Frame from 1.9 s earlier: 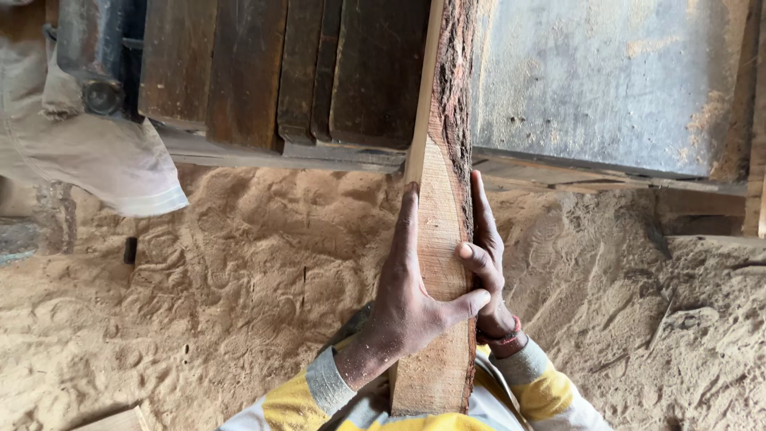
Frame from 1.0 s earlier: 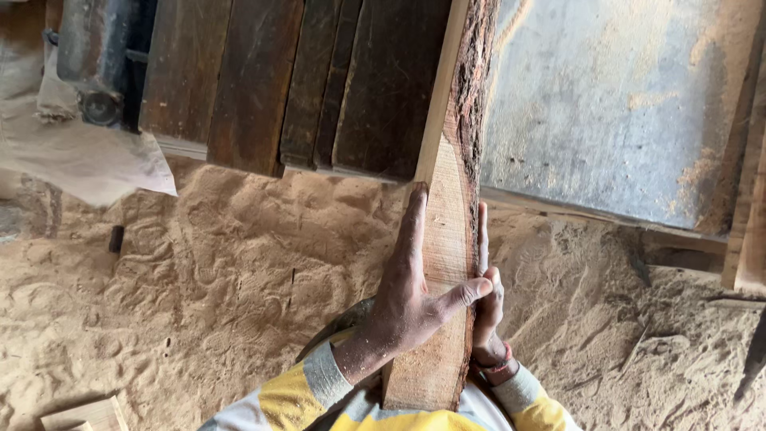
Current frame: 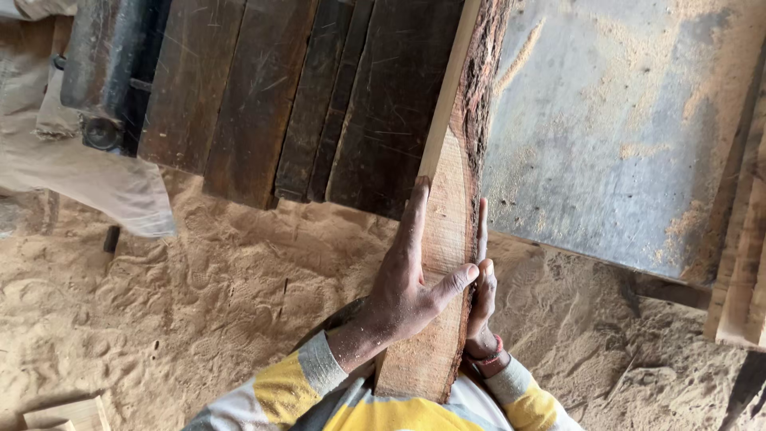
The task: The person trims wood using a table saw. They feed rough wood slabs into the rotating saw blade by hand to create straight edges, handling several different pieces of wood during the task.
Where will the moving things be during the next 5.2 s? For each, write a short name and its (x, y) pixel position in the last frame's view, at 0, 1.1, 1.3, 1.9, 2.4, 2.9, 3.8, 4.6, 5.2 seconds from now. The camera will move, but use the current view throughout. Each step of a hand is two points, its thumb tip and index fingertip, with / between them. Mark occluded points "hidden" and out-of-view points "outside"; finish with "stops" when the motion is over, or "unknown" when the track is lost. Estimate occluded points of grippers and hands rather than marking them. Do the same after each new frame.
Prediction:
thick bark-edged wood slab: (451, 194) (472, 148) (476, 133) (485, 94) (500, 55) (500, 42) (500, 83) (504, 50) (509, 28)
left hand: (473, 270)/(423, 185) (492, 229)/(436, 133) (498, 224)/(439, 126) (513, 191)/(446, 92) (526, 147)/(463, 49) (537, 106)/(460, 16) (484, 229)/(452, 101) (490, 189)/(462, 65) (493, 161)/(463, 42)
right hand: (493, 273)/(459, 250) (510, 221)/(477, 199) (515, 203)/(479, 184) (509, 204)/(517, 158) (548, 111)/(512, 92) (541, 83)/(526, 43) (476, 211)/(518, 163) (491, 178)/(524, 127) (498, 153)/(531, 90)

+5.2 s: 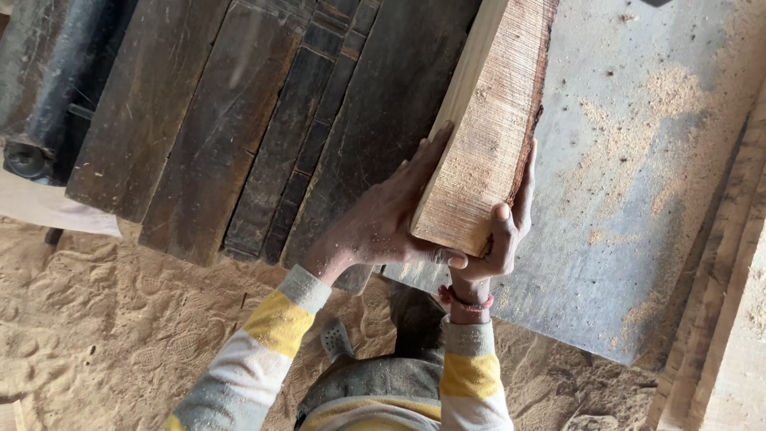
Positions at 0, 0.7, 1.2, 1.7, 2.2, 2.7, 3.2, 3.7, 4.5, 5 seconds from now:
thick bark-edged wood slab: (493, 126) (534, 26) outside (611, 2) (642, 4) outside outside (594, 4) (557, 0) outside
left hand: (459, 264)/(441, 127) (474, 221)/(456, 82) (488, 190)/(469, 50) (449, 157)/(450, 85) (443, 149)/(445, 100) (444, 129)/(445, 78) (449, 105)/(451, 56) (461, 56)/(466, 30) (452, 28)/(448, 27) (375, 148)/(369, 124)
right hand: (463, 266)/(508, 203) (490, 200)/(528, 158) (510, 158)/(541, 120) (530, 131)/(550, 94) (545, 118)/(558, 70) (552, 91)/(562, 43) (557, 61)/(570, 9) (543, 45)/(556, 16) (493, 35)/outside outside

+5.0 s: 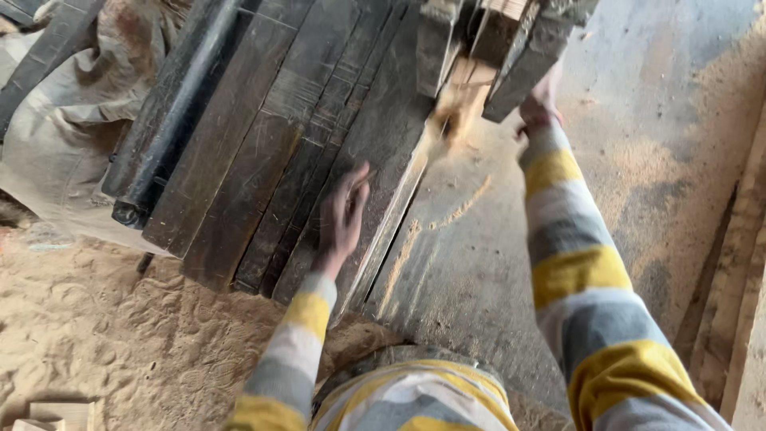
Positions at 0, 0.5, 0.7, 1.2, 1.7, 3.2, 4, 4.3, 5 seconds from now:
thick bark-edged wood slab: (500, 24) (634, 107) (634, 107) (634, 107) (634, 107) hidden hidden hidden hidden
thin bark-edged wood plank: hidden (559, 63) (559, 63) (559, 63) (495, 154) (445, 341) (355, 401) (356, 391) (370, 362)
left hand: (361, 185)/(364, 164) (372, 230)/(360, 187) (372, 228)/(360, 184) (381, 212)/(359, 169) (466, 250)/(413, 192) (368, 387)/(375, 378) outside outside (293, 416)/(299, 423)
right hand: (541, 43)/(545, 24) (508, 263)/(507, 238) (512, 260)/(510, 237) (590, 218)/(620, 181) (555, 268)/(594, 221) (436, 430)/(471, 403) outside outside outside

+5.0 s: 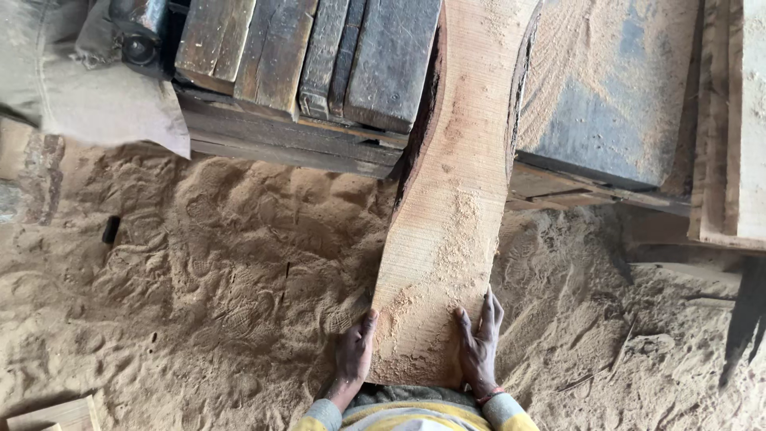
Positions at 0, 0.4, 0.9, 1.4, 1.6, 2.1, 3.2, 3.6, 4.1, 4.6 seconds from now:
thin bark-edged wood plank: (455, 186) (463, 149) (475, 92) (484, 33) (483, 25) (471, 71) outside outside outside (492, 156)
left hand: (371, 315)/(372, 338) (404, 314)/(378, 267) (424, 276)/(406, 227) (435, 195)/(420, 149) (435, 158)/(426, 116) (488, 175)/(471, 159) (513, 50)/(501, 40) (486, 65)/(455, 30) (476, 129)/(448, 95) (435, 265)/(444, 263)
right hand: (460, 310)/(488, 285) (466, 264)/(500, 239) (479, 207)/(512, 184) (492, 122)/(523, 106) (493, 92)/(522, 78) (477, 112)/(502, 94) outside outside outside (511, 237)/(516, 232)

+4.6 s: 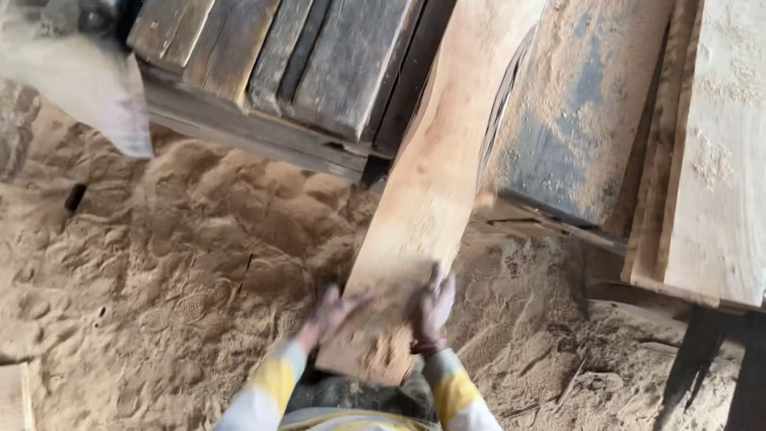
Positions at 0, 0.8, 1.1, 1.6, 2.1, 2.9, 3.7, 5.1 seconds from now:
thin bark-edged wood plank: (433, 186) (423, 278) (385, 306) (368, 327) (260, 413) (365, 266) (346, 252) (350, 226)
left hand: (359, 287)/(377, 284) (342, 415)/(311, 407) outside outside outside/(204, 352) (299, 321)/(288, 347) (312, 301)/(335, 301) (318, 285)/(343, 287)
right hand: (441, 267)/(451, 262) (431, 344)/(420, 333) (438, 279)/(393, 267) (381, 358)/(371, 330) (353, 379)/(375, 351) (398, 307)/(396, 292) (308, 289)/(364, 221) (322, 260)/(373, 193)

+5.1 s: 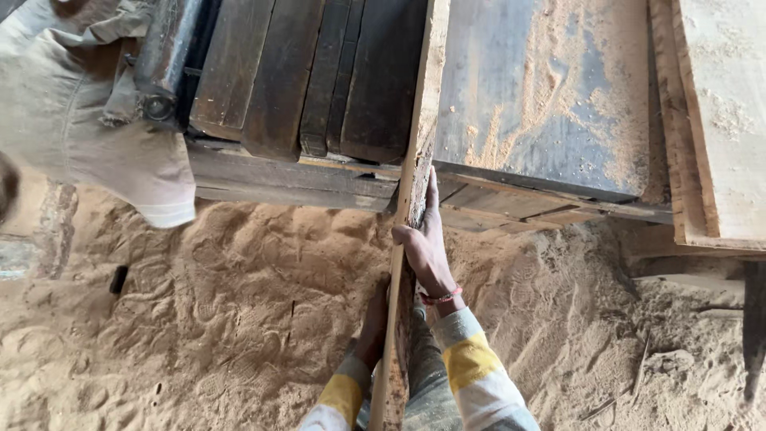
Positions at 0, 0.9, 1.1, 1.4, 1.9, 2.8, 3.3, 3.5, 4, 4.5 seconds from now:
thin bark-edged wood plank: (409, 210) (420, 209) (419, 201) (420, 198) (419, 202) (425, 178) (427, 168) (426, 163) (429, 135) (429, 103)
left hand: (385, 281)/(407, 280) (420, 329)/(394, 268) (421, 329)/(393, 266) (422, 322)/(397, 257) (421, 310)/(400, 249) (425, 277)/(407, 216) (427, 258)/(410, 199) (427, 252)/(408, 194) (433, 244)/(409, 185) (423, 209)/(406, 150)
right hand: (399, 233)/(433, 162) (408, 210)/(444, 141) (407, 206)/(443, 138) (407, 201)/(444, 133) (396, 190)/(441, 131) (428, 194)/(428, 172) (425, 203)/(428, 177) (424, 196)/(428, 172) (426, 166)/(426, 150) (425, 123)/(422, 118)

